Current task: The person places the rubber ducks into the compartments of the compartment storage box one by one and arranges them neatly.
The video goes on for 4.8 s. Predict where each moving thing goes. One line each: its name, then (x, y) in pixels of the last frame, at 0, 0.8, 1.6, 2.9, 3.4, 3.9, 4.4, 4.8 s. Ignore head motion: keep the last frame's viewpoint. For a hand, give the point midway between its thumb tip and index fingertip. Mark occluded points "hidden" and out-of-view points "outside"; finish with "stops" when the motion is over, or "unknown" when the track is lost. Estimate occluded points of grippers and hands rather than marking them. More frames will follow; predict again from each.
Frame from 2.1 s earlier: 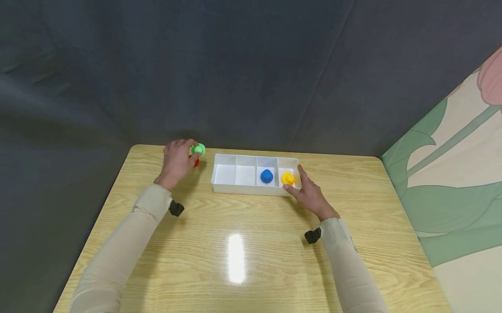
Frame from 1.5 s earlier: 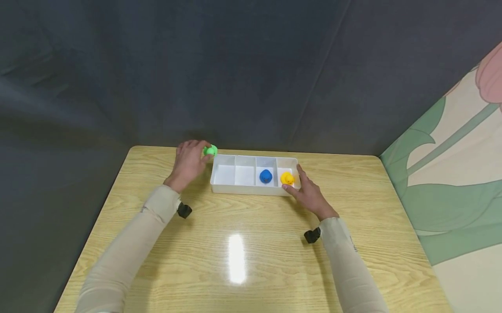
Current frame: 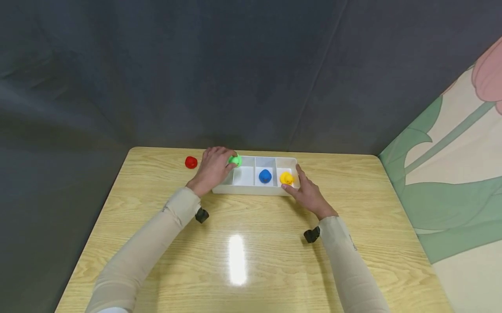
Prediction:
green rubber duck: (235, 161) (241, 167) (247, 172) (244, 179) stops
left hand: (242, 162) (248, 167) (254, 171) (253, 172) (248, 178) (249, 176) (249, 168) (242, 162)

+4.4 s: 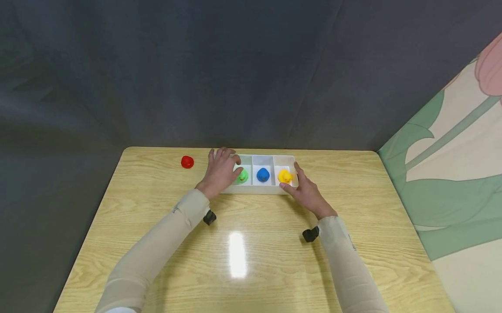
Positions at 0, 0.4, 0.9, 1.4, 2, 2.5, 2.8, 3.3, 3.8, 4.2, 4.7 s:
left hand: (246, 167) (239, 161) (214, 156) (184, 160) (185, 161) (194, 161) (195, 162) (193, 163) (192, 164) (192, 163) (196, 160)

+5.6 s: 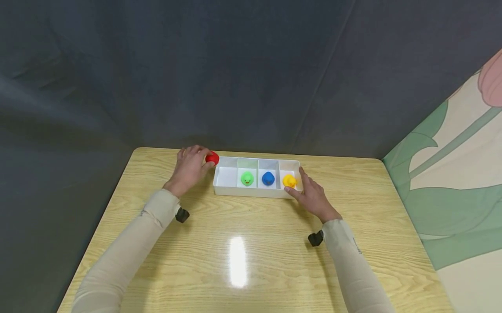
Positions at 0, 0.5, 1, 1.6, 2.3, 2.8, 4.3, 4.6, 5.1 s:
red rubber duck: (212, 158) (220, 163) (225, 166) (229, 170) (230, 172) (223, 182) (230, 177) stops
left hand: (218, 159) (225, 165) (231, 168) (235, 172) (237, 174) (231, 174) stops

